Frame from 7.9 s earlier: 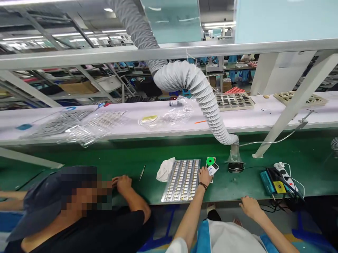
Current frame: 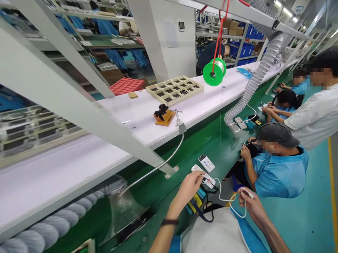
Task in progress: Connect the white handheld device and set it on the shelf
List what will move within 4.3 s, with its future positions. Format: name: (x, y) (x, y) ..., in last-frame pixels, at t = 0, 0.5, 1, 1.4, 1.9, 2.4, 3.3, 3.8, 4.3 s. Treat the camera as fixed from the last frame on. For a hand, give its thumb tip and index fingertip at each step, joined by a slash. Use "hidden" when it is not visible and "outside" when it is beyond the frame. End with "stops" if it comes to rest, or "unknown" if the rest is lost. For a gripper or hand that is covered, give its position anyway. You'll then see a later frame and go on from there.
white handheld device: (206, 163) (206, 163) (206, 157) (197, 196) (194, 217) (198, 211) (185, 162) (185, 171) (186, 169)
white charging cable: (231, 202) (231, 203) (231, 184) (232, 166) (222, 163) (225, 162) (195, 155) (192, 156) (191, 154)
left hand: (200, 176)/(204, 175) (212, 159)/(205, 156) (209, 153)/(201, 149) (195, 198)/(194, 183) (188, 214)/(189, 200) (185, 214)/(196, 191) (190, 158)/(185, 155) (190, 170)/(187, 165) (190, 171)/(184, 166)
right hand: (241, 190)/(238, 192) (249, 196)/(240, 200) unknown

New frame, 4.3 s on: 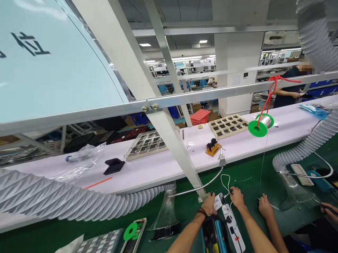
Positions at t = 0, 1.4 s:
white handheld device: (218, 202) (227, 140)
white charging cable: (227, 186) (243, 186)
left hand: (222, 207)/(218, 197) outside
right hand: (228, 192)/(230, 189) (229, 143)/(234, 142)

